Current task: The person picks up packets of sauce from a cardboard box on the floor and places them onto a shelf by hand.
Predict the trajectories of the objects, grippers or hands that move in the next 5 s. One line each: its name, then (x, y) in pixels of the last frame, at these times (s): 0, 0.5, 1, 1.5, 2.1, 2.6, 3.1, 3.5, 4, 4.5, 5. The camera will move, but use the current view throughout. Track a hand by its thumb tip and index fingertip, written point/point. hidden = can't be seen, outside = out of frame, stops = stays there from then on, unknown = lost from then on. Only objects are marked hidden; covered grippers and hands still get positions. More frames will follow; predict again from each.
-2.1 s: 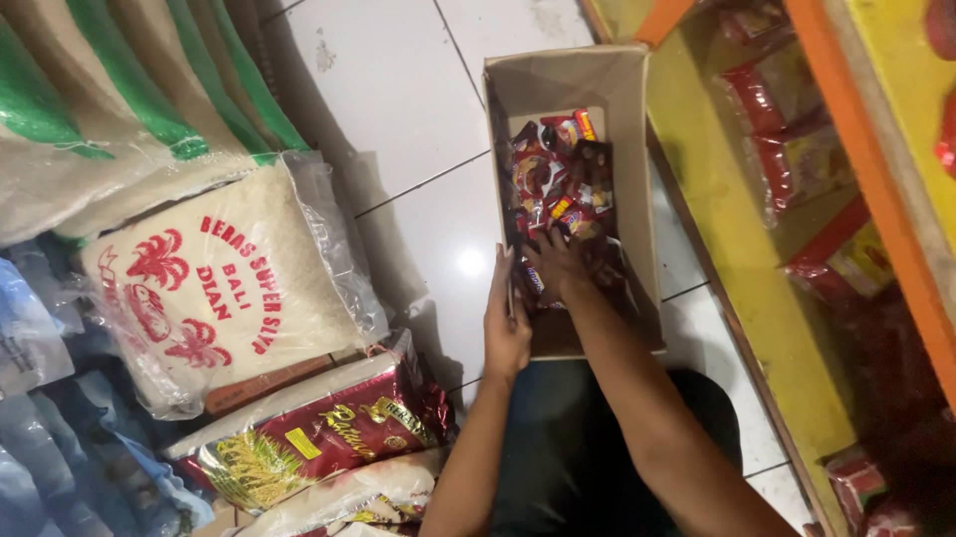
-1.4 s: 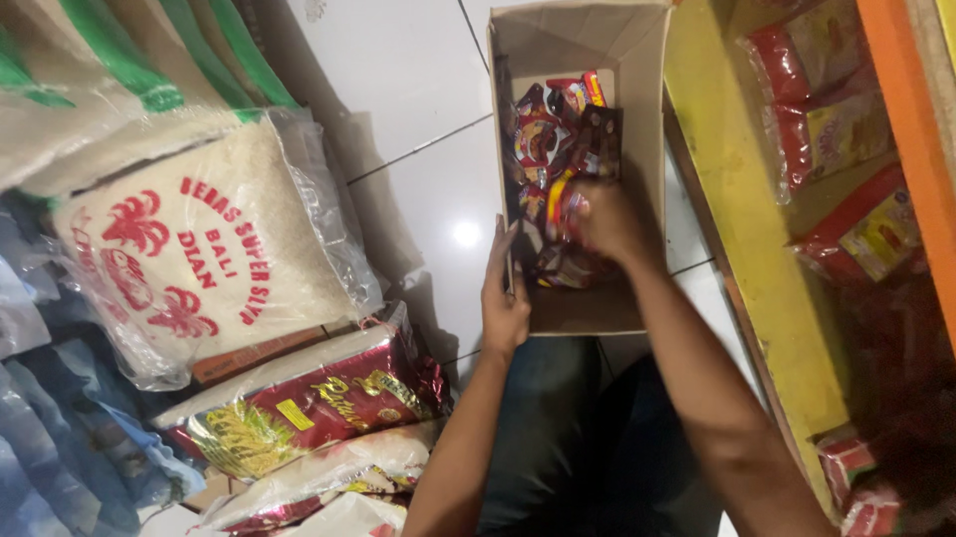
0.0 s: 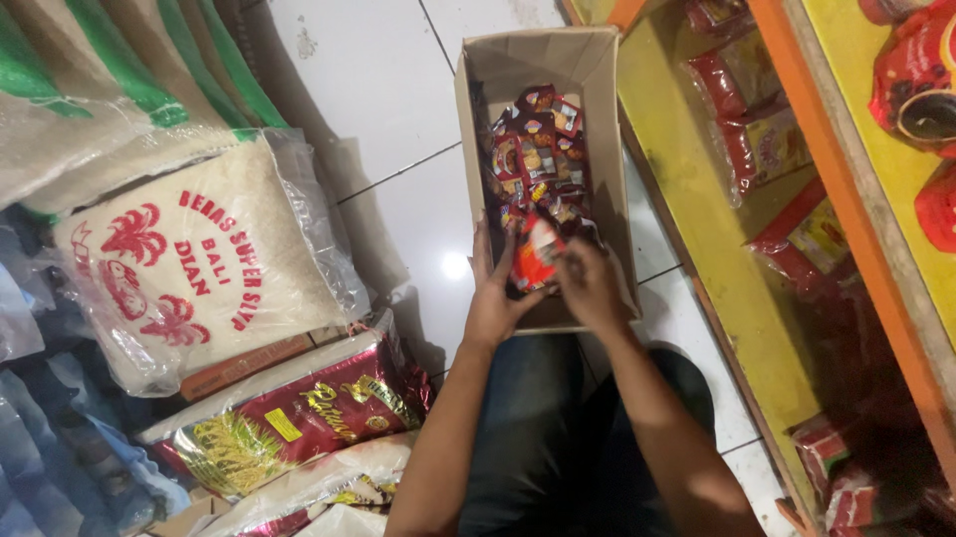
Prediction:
red ABC sauce pouch: (535, 254) (514, 274) (506, 253) (501, 255) (505, 256) (506, 254) (523, 268) (524, 262) (526, 252) (527, 256) (508, 246)
red ABC sauce pouch: hidden hidden hidden hidden (542, 199) (528, 257) (534, 258) (532, 251) (533, 242) (535, 245) (531, 305)
red ABC sauce pouch: hidden hidden hidden hidden hidden hidden hidden hidden hidden (521, 177) (600, 249)
left hand: (540, 290)/(510, 226) (514, 283)/(535, 238) (513, 259)/(504, 226) (507, 258)/(494, 228) (513, 259)/(499, 229) (513, 264)/(503, 229) (509, 289)/(526, 229) (506, 276)/(513, 224) (511, 264)/(515, 220) (510, 262)/(519, 223) (497, 266)/(507, 225)
right hand: (557, 255)/(559, 256) (523, 206)/(533, 195) (559, 214)/(564, 204) (516, 207)/(523, 201) (559, 211)/(561, 204) (543, 259)/(545, 246) (568, 241)/(557, 213) (537, 154)/(511, 125) (529, 184)/(527, 164) (542, 172)/(535, 163) (618, 283)/(617, 250)

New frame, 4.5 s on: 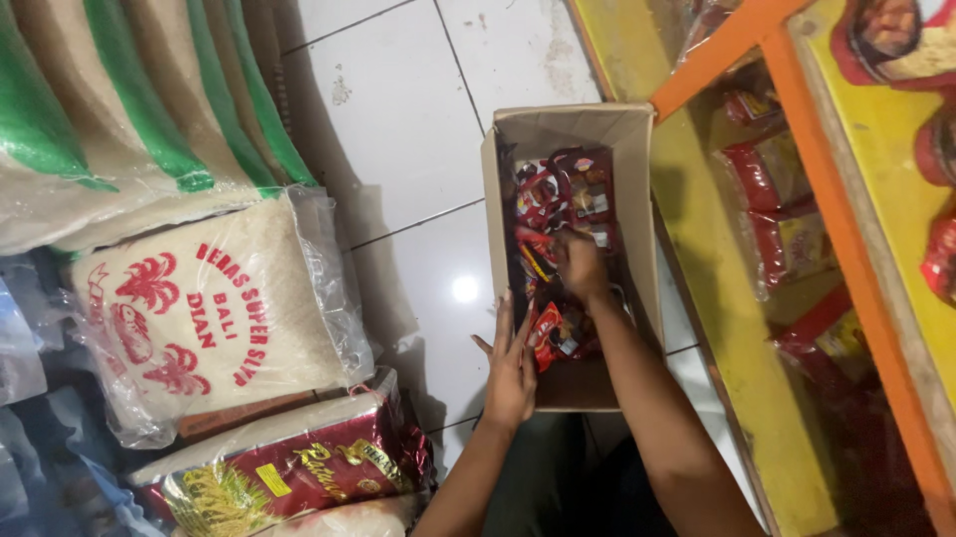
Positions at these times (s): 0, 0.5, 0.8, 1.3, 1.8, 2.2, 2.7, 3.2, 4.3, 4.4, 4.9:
red ABC sauce pouch: (541, 340) (523, 334) (510, 440) (465, 468) (510, 396) (501, 347) (506, 354) (545, 448) outside outside outside
red ABC sauce pouch: (550, 330) (543, 405) (538, 467) (488, 489) (519, 400) (516, 346) (519, 352) (556, 460) outside outside outside
red ABC sauce pouch: (538, 248) (620, 358) (606, 480) (516, 496) (526, 405) (528, 343) (532, 349) (572, 468) outside outside outside
red ABC sauce pouch: hidden hidden hidden hidden hidden hidden (561, 261) (680, 523) outside outside outside
left hand: (522, 344)/(535, 306) (510, 353)/(524, 314) (517, 453)/(536, 437) (486, 485)/(491, 459) (496, 383)/(501, 374) (505, 364)/(522, 341) (498, 352)/(513, 328) (555, 441)/(557, 424) outside outside outside
right hand: (560, 245)/(553, 235) (636, 392)/(637, 356) (615, 502)/(616, 466) (524, 502)/(532, 457) (551, 286)/(551, 273) (532, 242)/(538, 239) (561, 281)/(565, 277) outside outside outside outside

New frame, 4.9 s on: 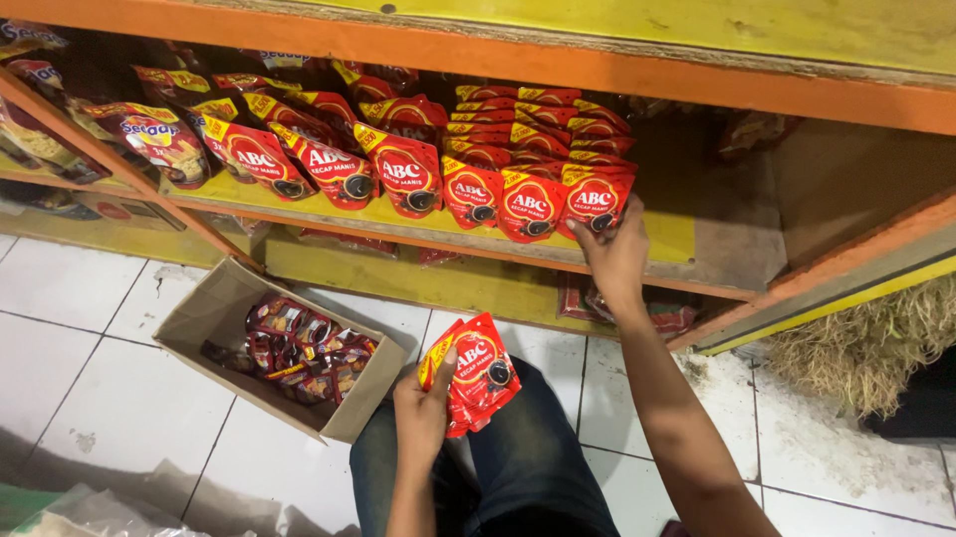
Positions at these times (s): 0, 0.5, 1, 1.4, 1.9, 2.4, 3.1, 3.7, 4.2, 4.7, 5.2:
red ABC sauce pouch: (451, 379) (451, 383) (459, 384) (473, 369) (479, 358) (492, 319) (494, 341) (513, 299) (480, 290) (493, 268) (533, 274)
red ABC sauce pouch: (466, 376) (468, 380) (480, 381) (499, 369) (504, 363) (512, 354) (517, 363) (548, 324) (545, 292) (573, 239) (599, 227)
red ABC sauce pouch: (481, 365) (483, 371) (493, 370) (510, 357) (515, 348) (595, 247) (598, 221) (602, 212) stops
left hand: (449, 356)/(460, 376) (453, 360)/(460, 372) (463, 360)/(472, 379) (479, 347)/(486, 340) (485, 332)/(492, 329) (479, 302)/(496, 324) (479, 315)/(498, 338) (522, 291)/(534, 296) (473, 274)/(481, 275) (490, 251)/(492, 242) (532, 257)/(524, 233)
right hand: (570, 223)/(615, 196) (565, 219)/(611, 207) (564, 215)/(606, 206) (560, 225)/(621, 189) (564, 281)/(569, 257) (606, 256)/(607, 255) (573, 240)/(642, 205) (558, 303)/(553, 299) (567, 275)/(568, 274) (565, 244)/(579, 232) (572, 238)/(596, 229)

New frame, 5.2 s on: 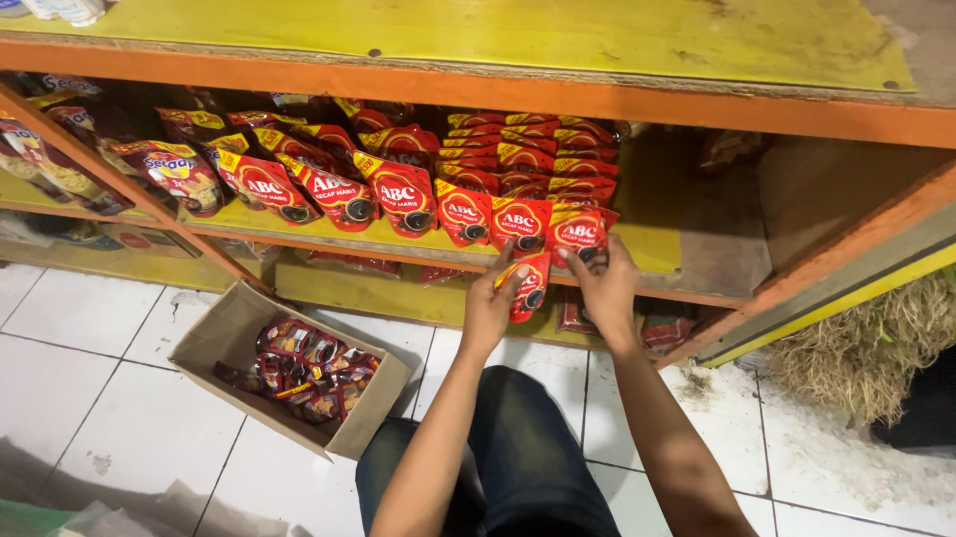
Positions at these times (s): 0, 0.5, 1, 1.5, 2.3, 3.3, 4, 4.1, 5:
red ABC sauce pouch: (526, 286) (527, 290) (517, 291) (536, 297) (558, 283) (555, 243) (581, 230) stops
left hand: (524, 270)/(516, 247) (527, 274)/(523, 261) (512, 271)/(514, 262) (510, 277)/(512, 257) (497, 247)/(541, 194) (486, 260)/(508, 205) (524, 257)/(548, 216) (534, 256)/(552, 214) (541, 273)/(550, 231)
right hand: (562, 251)/(585, 242) (563, 241)/(595, 238) (580, 253)/(627, 231) (548, 301)/(543, 289) (570, 293)/(571, 294) (570, 249)/(567, 248) (582, 253)/(607, 227) (580, 252)/(598, 224) (595, 256)/(610, 240)

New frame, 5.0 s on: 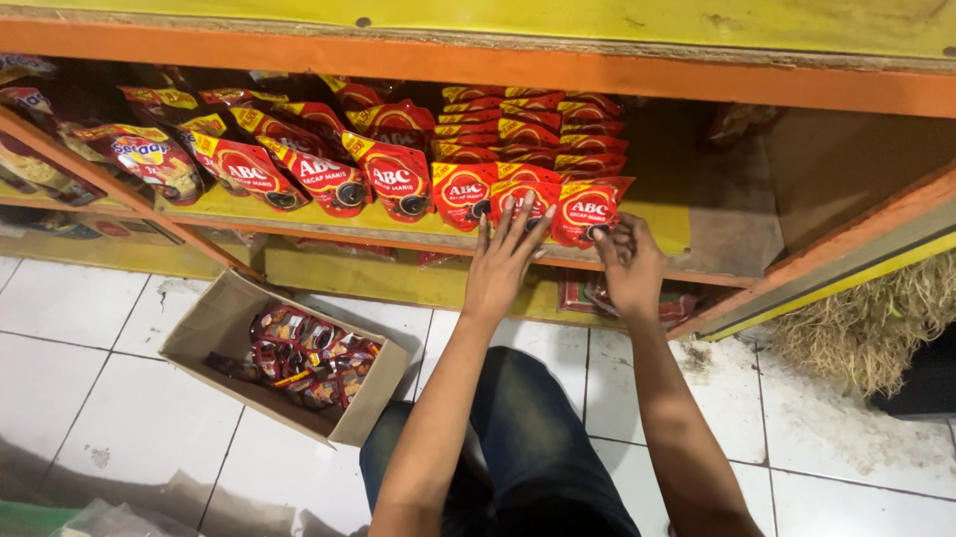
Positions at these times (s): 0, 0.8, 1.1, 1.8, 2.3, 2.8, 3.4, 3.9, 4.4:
red ABC sauce pouch: (589, 210) (585, 245) (557, 259) (533, 327) (507, 340) (474, 339) (426, 359) (430, 364) (429, 376)
left hand: (541, 254)/(551, 210) (552, 283)/(552, 276) (529, 294)/(529, 294) (521, 319)/(526, 303) (495, 326)/(493, 320) (460, 332)/(458, 337) (408, 358)/(392, 343) (398, 370)/(399, 345) (405, 381)/(408, 351)
right hand: (597, 235)/(613, 218) (601, 272)/(600, 268) (585, 285)/(584, 284) (563, 301)/(554, 298) (526, 336)/(525, 319) (496, 339)/(491, 320) (443, 360)/(435, 340) (436, 357)/(431, 344) (440, 365)/(430, 357)

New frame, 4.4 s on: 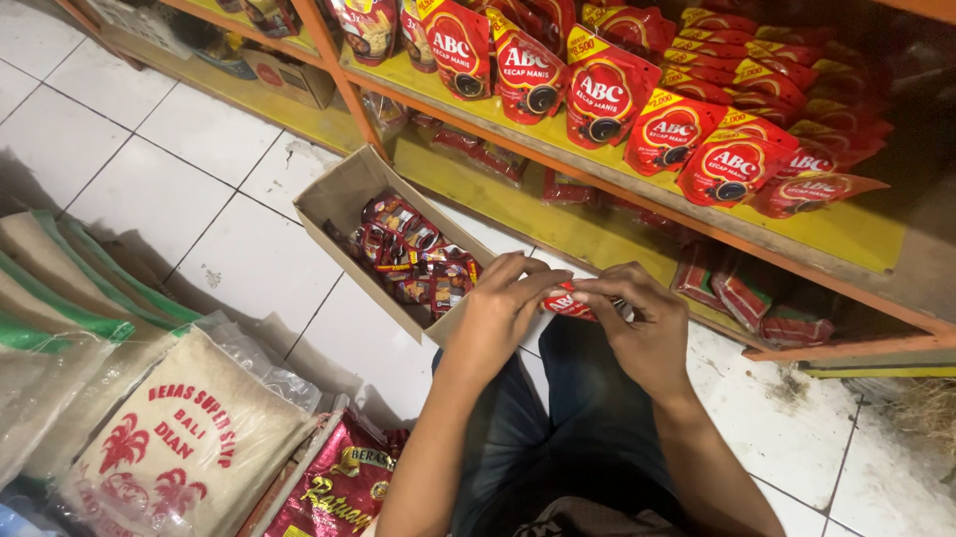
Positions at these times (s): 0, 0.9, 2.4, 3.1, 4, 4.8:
red ABC sauce pouch: (569, 301) (615, 291) (788, 183) hidden hidden hidden
maroon and yellow sauce packets: hidden hidden hidden (401, 245) (401, 245) (420, 252)
left hand: (546, 298)/(563, 270) (623, 269)/(618, 258) (650, 255)/(625, 190) (423, 316)/(391, 269) (433, 324)/(404, 273) (428, 321)/(404, 268)
right hand: (585, 295)/(580, 283) (634, 293)/(640, 266) (756, 243)/(807, 232) (474, 291)/(456, 261) (453, 303)/(421, 247) (448, 276)/(452, 276)

